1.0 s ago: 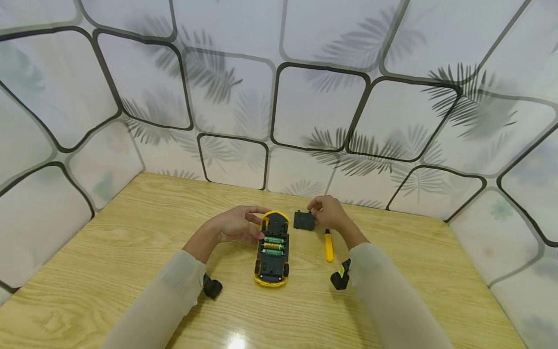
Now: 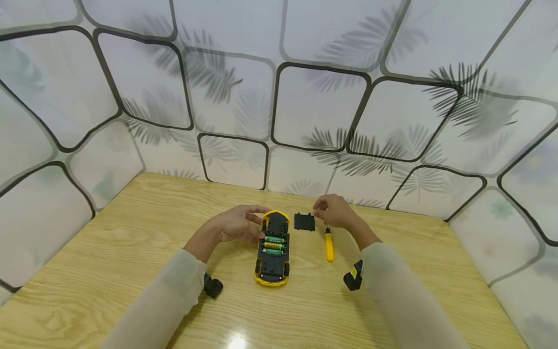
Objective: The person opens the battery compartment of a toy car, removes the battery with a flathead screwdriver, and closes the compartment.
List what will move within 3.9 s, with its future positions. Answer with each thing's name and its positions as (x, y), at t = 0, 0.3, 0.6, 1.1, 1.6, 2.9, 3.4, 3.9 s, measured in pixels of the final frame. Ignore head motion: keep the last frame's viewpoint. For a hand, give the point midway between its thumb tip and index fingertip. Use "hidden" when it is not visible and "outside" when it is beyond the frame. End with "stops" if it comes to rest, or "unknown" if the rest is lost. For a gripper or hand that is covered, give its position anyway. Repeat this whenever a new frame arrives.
yellow-handled screwdriver: (329, 244) (329, 244) (329, 244) (329, 243) (330, 242) (327, 226) (325, 229) (323, 230)
right hand: (313, 211) (321, 216) (325, 222) (327, 231) stops

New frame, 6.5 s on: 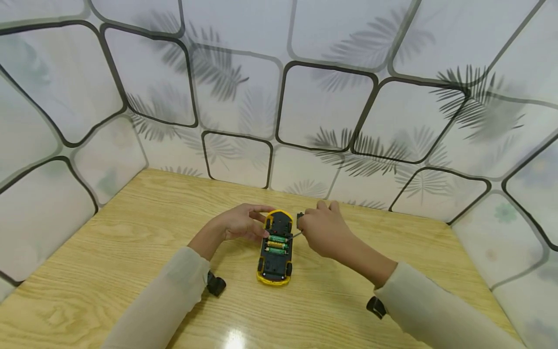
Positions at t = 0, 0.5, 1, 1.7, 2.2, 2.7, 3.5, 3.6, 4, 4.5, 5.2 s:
yellow-handled screwdriver: (299, 235) (295, 234) (302, 234) (313, 236) (310, 237) (300, 235) (299, 233) (301, 233) (311, 235) (311, 235) (293, 242)

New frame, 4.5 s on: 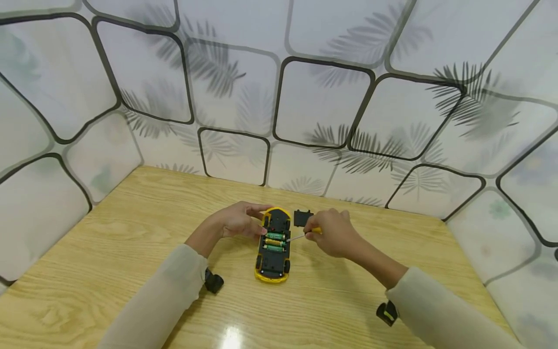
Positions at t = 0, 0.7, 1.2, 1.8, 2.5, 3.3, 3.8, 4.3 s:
yellow-handled screwdriver: (309, 233) (290, 239) (290, 239) (305, 234) (311, 239) (302, 241) (296, 242) (291, 244)

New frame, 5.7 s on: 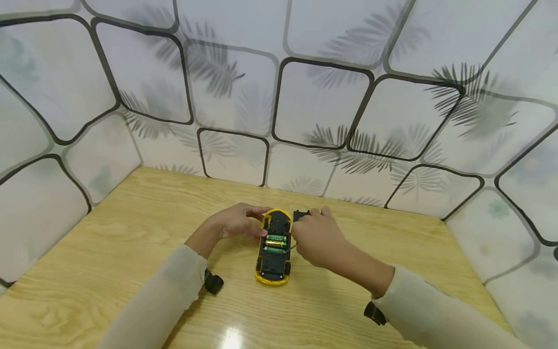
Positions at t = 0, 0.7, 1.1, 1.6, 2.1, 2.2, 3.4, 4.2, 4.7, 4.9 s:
yellow-handled screwdriver: (294, 246) (301, 249) (314, 251) (316, 252) (326, 248) (327, 246) (339, 240) (340, 237) stops
right hand: (300, 245) (303, 245) (307, 251) (308, 251) (313, 242) (315, 241) (330, 225) (334, 217) (317, 218) (306, 222)

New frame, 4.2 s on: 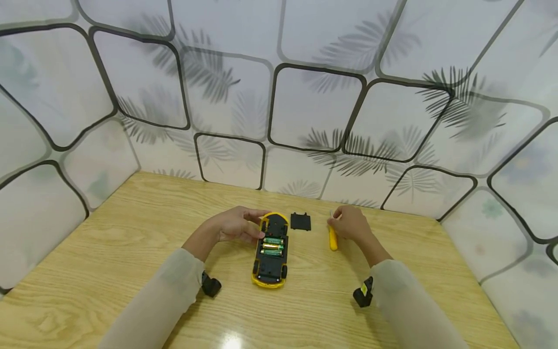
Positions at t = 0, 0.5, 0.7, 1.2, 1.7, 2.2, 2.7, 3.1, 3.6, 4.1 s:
green battery: (273, 241) (273, 241) (273, 241) (273, 241) (273, 241) (271, 240) (270, 240) (275, 235) (299, 223) (301, 229)
right hand: (331, 219) (314, 220) (303, 224) (286, 235) (279, 238) (276, 239) (271, 243) (276, 235) (299, 225) (302, 230)

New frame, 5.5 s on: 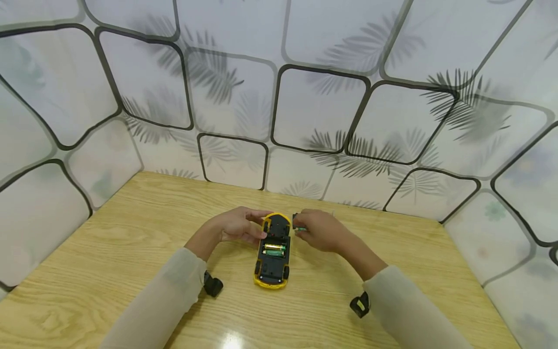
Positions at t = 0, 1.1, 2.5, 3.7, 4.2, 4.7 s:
gold and green battery: (274, 247) (271, 248) (281, 245) (304, 242) stops
right hand: (294, 233) (270, 253) (280, 247) (304, 244) (301, 243) (302, 239)

